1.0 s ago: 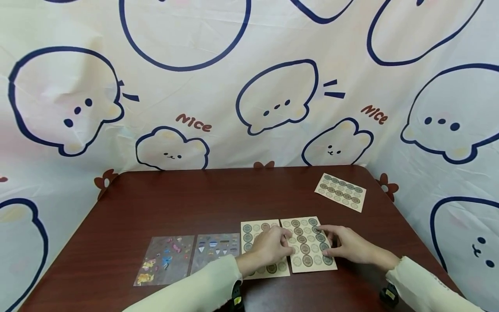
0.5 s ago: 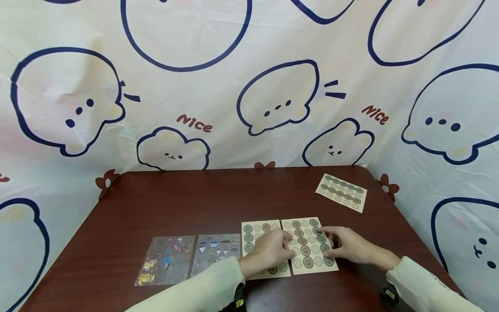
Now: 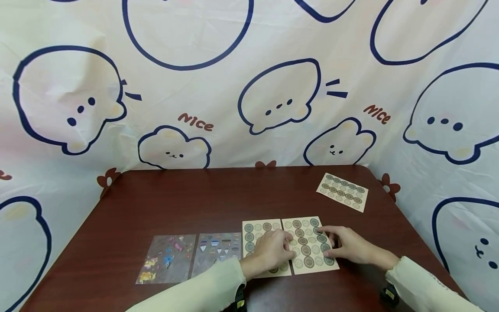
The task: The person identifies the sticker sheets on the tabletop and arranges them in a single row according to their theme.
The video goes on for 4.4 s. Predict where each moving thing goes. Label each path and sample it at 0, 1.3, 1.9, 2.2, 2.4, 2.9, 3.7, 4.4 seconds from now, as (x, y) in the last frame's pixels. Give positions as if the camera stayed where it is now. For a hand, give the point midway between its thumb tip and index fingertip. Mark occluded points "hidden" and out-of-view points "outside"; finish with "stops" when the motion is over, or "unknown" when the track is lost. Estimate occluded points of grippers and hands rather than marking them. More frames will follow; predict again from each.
left hand: (288, 246) (287, 247) (288, 246) (288, 246) (287, 247) (288, 247) (289, 238) (286, 225)
right hand: (314, 241) (314, 242) (314, 242) (314, 242) (314, 242) (314, 242) (316, 232) (321, 219)

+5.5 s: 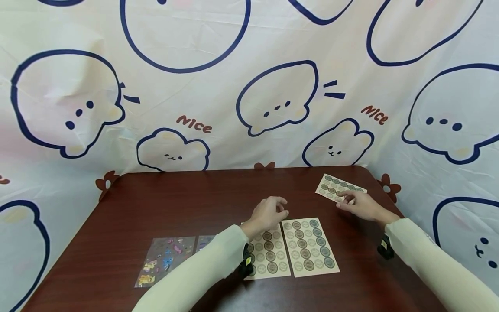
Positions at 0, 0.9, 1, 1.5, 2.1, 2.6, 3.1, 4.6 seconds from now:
cream sheet of round stickers: (341, 192) (341, 193) (341, 193) (338, 196) (326, 193) (320, 193) (309, 194) (289, 195)
left hand: (283, 207) (285, 205) (285, 205) (283, 206) (278, 205) (269, 202) stops
right hand: (332, 199) (346, 192) (348, 192) (353, 194) (340, 200) (333, 202) (323, 204) (297, 199)

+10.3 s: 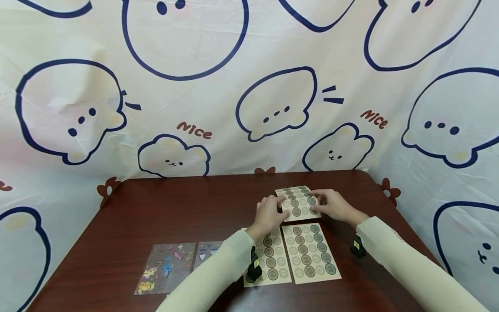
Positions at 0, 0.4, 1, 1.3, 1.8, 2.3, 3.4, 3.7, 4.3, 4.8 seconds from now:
cream sheet of round stickers: (297, 203) (301, 204) (309, 204) (315, 206) (325, 210) (336, 215) (346, 229) (348, 233) (352, 238) (354, 241)
left hand: (284, 204) (287, 203) (294, 204) (300, 206) (311, 212) (320, 218) (329, 231) (331, 235) (335, 242) (337, 247)
right hand: (305, 199) (309, 200) (318, 202) (324, 204) (335, 208) (344, 213) (353, 227) (355, 231) (359, 237) (361, 242)

